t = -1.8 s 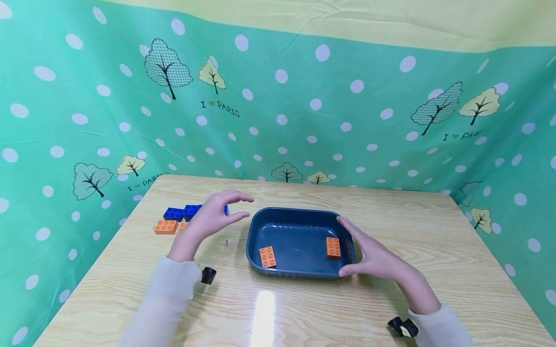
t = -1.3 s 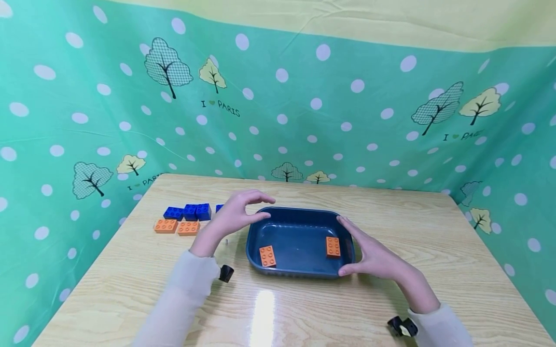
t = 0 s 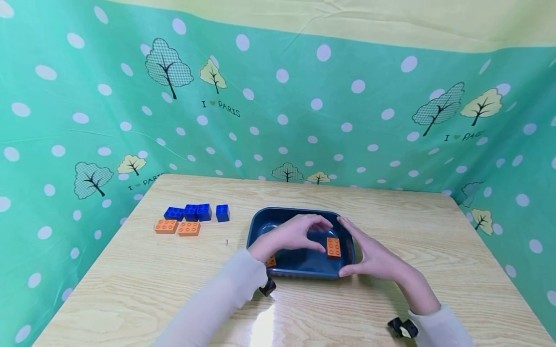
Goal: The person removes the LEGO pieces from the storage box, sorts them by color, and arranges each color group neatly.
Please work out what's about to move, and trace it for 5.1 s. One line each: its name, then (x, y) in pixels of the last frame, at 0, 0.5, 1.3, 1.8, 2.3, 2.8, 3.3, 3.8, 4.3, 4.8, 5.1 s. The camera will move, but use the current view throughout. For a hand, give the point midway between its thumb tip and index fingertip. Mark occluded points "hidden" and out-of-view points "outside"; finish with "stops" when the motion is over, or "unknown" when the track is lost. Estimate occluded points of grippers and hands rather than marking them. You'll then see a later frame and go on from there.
orange LEGO brick: (334, 248) (334, 248) (334, 248) (334, 247) (331, 237) (317, 218) (277, 199) (227, 205) (214, 223) (212, 229) (212, 231)
left hand: (326, 240) (330, 243) (329, 250) (330, 246) (326, 237) (312, 218) (271, 203) (221, 209) (206, 226) (206, 233) (206, 237)

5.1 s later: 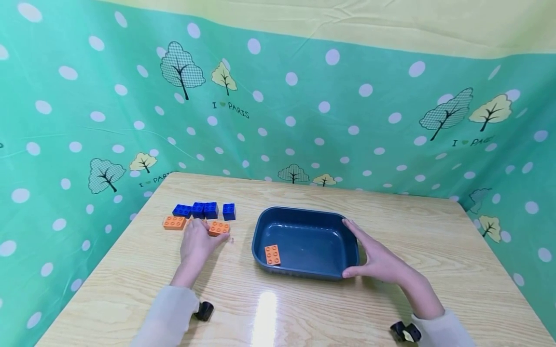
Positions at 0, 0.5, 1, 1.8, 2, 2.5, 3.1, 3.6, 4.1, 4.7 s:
orange LEGO brick: (273, 254) (273, 254) (273, 254) (273, 254) (273, 254) (273, 254) (273, 256) (279, 258) (287, 256) (279, 227)
left hand: (213, 234) (210, 235) (214, 224) (255, 224) (264, 229) (274, 241) (276, 253) (278, 257) (284, 257) (274, 228)

